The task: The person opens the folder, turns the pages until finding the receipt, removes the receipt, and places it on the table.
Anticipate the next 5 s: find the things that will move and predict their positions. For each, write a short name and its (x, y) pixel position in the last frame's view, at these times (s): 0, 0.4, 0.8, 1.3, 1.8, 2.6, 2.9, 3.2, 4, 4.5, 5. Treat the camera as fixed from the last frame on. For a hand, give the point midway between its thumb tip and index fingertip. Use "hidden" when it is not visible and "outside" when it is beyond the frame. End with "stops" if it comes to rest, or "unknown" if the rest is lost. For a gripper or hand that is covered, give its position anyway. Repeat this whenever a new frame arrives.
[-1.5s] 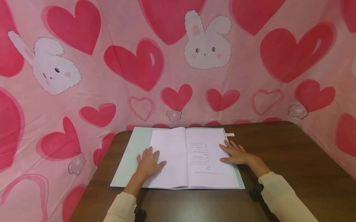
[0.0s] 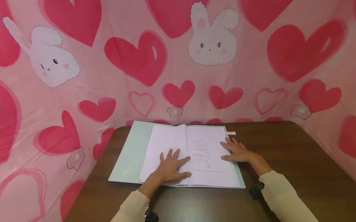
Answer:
white page with short printed lines: (210, 155) (210, 155) (210, 155) (210, 155) (211, 155) (211, 155) (211, 154) (210, 155) (211, 154) (209, 150) (204, 145)
right hand: (221, 151) (221, 140) (221, 130) (220, 131) (219, 132) (222, 139) (223, 142) (224, 145) (227, 147) (223, 139) (210, 131)

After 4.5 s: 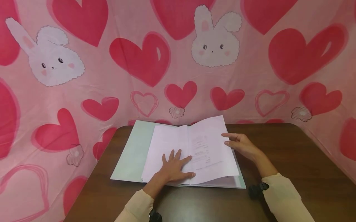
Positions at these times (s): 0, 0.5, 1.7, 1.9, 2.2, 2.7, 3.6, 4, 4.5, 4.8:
white page with short printed lines: (211, 150) (205, 145) (188, 146) (188, 149) (182, 146) (174, 148) (169, 153) stops
left hand: (193, 166) (196, 155) (190, 128) (187, 129) (179, 132) (164, 140) (155, 153) (157, 155) (160, 155) (168, 157)
right hand: (224, 140) (212, 131) (194, 130) (193, 136) (198, 142) (208, 152) (218, 153) stops

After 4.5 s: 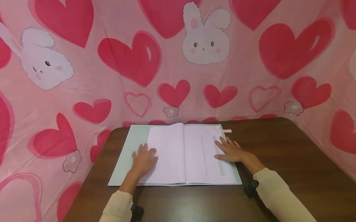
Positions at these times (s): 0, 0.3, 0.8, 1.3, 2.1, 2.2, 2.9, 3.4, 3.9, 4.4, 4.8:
left hand: (156, 155) (164, 156) (177, 158) (188, 161) (189, 166) (189, 166) unknown

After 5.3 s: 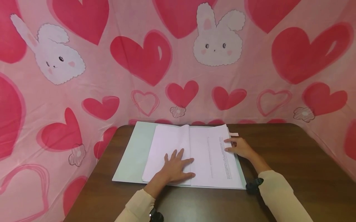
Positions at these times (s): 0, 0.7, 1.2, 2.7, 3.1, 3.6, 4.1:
white page with sideways printed table: (213, 155) (213, 156) (213, 153) (202, 142) (195, 143) (187, 143) (187, 148)
right hand: (226, 146) (227, 149) (227, 142) (204, 128) (198, 127) (195, 125) (195, 134)

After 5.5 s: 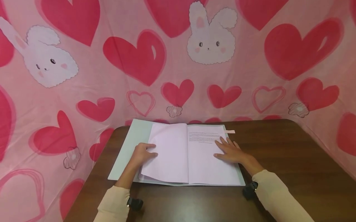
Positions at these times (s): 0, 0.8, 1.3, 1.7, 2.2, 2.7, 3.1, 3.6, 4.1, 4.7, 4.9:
left hand: (155, 151) (156, 157) (166, 157) (176, 157) (185, 157) (190, 163) stops

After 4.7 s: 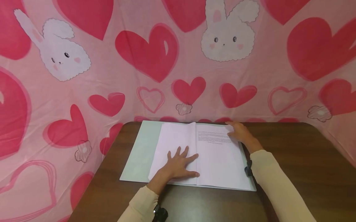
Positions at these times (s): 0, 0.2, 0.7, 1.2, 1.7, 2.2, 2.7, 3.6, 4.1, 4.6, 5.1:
white page with printed paragraph: (221, 155) (221, 156) (221, 155) (220, 155) (221, 155) (220, 156) (220, 156) (219, 149) (214, 144) (204, 141) (193, 140)
right hand: (228, 129) (228, 130) (230, 134) (231, 139) (232, 143) (233, 147) (233, 148) (228, 133) (219, 127) (206, 124) (194, 125)

